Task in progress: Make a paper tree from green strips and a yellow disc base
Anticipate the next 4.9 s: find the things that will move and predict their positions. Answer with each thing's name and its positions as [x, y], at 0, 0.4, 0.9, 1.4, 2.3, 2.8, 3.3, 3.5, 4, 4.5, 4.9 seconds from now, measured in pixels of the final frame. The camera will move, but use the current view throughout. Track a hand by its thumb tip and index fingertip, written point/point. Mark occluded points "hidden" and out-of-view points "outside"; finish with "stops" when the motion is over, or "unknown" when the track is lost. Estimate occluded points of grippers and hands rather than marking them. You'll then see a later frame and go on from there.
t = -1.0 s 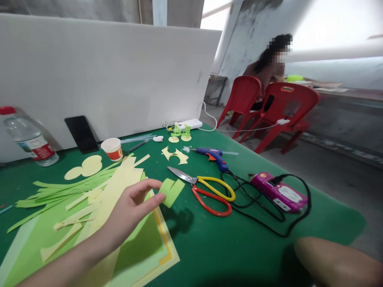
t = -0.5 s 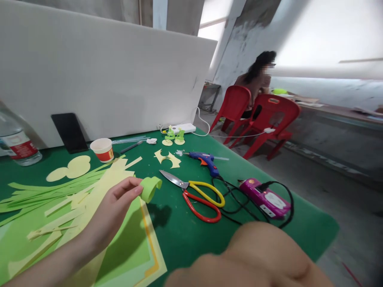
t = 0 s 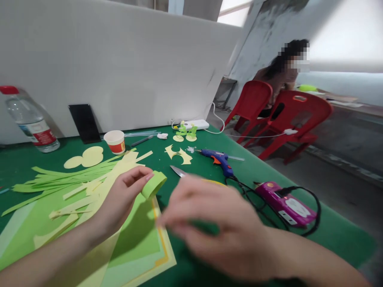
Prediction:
curled green paper strip: [154, 184] [166, 199] [171, 200] [182, 202] [185, 199] [182, 200] [176, 197] [161, 202] [167, 200] [167, 201] [167, 205]
left hand: [155, 175]/[154, 182] [166, 186]/[162, 193] [160, 185]/[161, 190] [161, 195]/[163, 201] [158, 192]/[162, 195] [157, 193]/[160, 196] [149, 186]/[152, 191] [149, 184]/[152, 188] [153, 191]/[156, 198] [152, 187]/[164, 187] [159, 192]/[164, 190]
right hand: [175, 207]/[160, 207] [169, 202]/[158, 182] [175, 191]/[167, 190] [175, 192]/[170, 196] [172, 194]/[171, 195] [172, 192]/[171, 194] [176, 194]/[172, 193] [177, 230]/[171, 203] [165, 202]/[164, 193] [166, 194]/[165, 193] [166, 196]/[167, 196]

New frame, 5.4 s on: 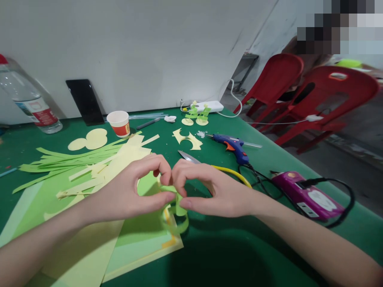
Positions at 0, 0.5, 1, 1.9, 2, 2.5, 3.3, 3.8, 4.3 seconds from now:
curled green paper strip: [178, 207] [169, 189] [176, 194] [113, 127] [112, 121] [164, 166] [164, 193] [172, 181] [175, 178]
left hand: [168, 190]/[162, 190] [174, 179]/[165, 189] [163, 167]/[147, 183] [77, 97]/[74, 118] [100, 106]/[101, 122] [163, 173]/[164, 178] [179, 189]/[174, 181] [158, 158]/[169, 149] [175, 175]/[179, 173]
right hand: [178, 205]/[187, 200] [169, 192]/[169, 179] [175, 191]/[187, 197] [207, 181]/[196, 167] [201, 173]/[193, 164] [182, 173]/[176, 158] [180, 186]/[175, 176] [182, 180]/[186, 184] [190, 169]/[193, 169]

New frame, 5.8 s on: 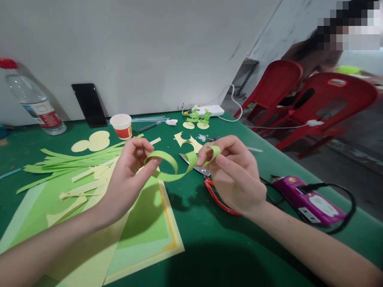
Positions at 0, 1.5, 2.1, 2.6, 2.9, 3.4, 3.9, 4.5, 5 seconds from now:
curled green paper strip: [183, 166] [184, 188] [179, 187] [181, 181] [183, 180] [178, 189] [178, 192] [176, 187] [183, 186]
left hand: [157, 159]/[153, 154] [183, 177]/[189, 174] [184, 181]/[181, 174] [181, 175]/[180, 168] [174, 167]/[181, 170] [186, 189]/[190, 183] [185, 187]/[192, 186] [179, 177]/[187, 176] [194, 248]/[217, 251]
right hand: [217, 156]/[219, 158] [192, 179]/[195, 181] [183, 182]/[190, 184] [198, 169]/[195, 175] [188, 173]/[197, 180] [181, 179]/[183, 186] [181, 182]/[185, 189] [186, 175]/[190, 182] [189, 178]/[194, 185]

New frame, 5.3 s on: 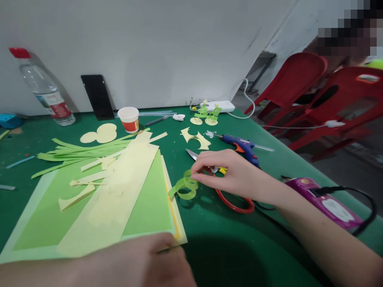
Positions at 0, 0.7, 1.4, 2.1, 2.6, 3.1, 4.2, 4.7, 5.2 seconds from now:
curled green paper strip: [186, 186] [183, 188] [195, 186] [202, 240] [195, 240] [192, 237] [192, 180] [185, 159] [186, 166]
yellow paper stick with star tip: [86, 184] [94, 183] [152, 132] [184, 181] [192, 178] [185, 170] [183, 165] [182, 159] [181, 161]
left hand: outside [80, 178]/[92, 183] [166, 151]/[175, 139] [175, 177]/[170, 186] [174, 157]/[186, 140] [191, 173]/[193, 158] [186, 163]/[184, 168] [182, 160]/[182, 162] [183, 161]/[184, 164]
right hand: [192, 176]/[196, 183] [189, 180]/[194, 187] [198, 169]/[205, 179] [204, 233]/[211, 242] [191, 230]/[196, 239] [190, 223]/[198, 234] [191, 167]/[193, 176] [191, 163]/[183, 165] [191, 162]/[190, 165]

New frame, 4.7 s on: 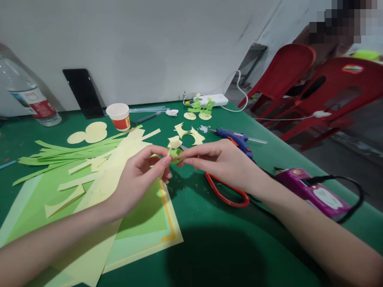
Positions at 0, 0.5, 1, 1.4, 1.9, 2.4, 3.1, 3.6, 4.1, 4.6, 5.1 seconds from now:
curled green paper strip: [175, 158] [177, 165] [177, 178] [173, 179] [173, 179] [173, 179] [173, 183] [173, 183] [173, 185] stops
yellow paper stick with star tip: [169, 159] [169, 161] [171, 168] [171, 168] [171, 169] [170, 169] [167, 170] [171, 169] [173, 169] [175, 170] [171, 167]
blue hot glue gun: [236, 139] [236, 139] [236, 139] [236, 139] [236, 140] [231, 142] [221, 148] [202, 138] [182, 138] [183, 136] [202, 147]
left hand: [172, 159]/[173, 161] [174, 160]/[175, 163] [176, 166]/[178, 169] [175, 169]/[174, 171] [175, 168]/[174, 172] [174, 168]/[174, 171] [170, 167]/[171, 169] [173, 169]/[176, 169] [175, 170]/[177, 170] [178, 176]/[182, 182] [175, 170]/[177, 178]
right hand: [183, 162]/[174, 164] [183, 161]/[182, 164] [182, 167]/[181, 171] [189, 174]/[186, 174] [238, 151]/[243, 150] unknown

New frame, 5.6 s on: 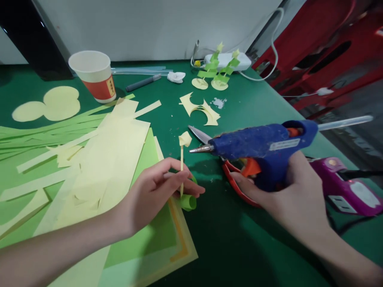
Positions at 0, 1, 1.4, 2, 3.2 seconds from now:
blue hot glue gun: [266, 148] [273, 151] [277, 153] [277, 156] hidden
right hand: [233, 172]/[257, 167] [234, 169]/[257, 163] [234, 168]/[269, 168] [237, 170]/[272, 171] unknown

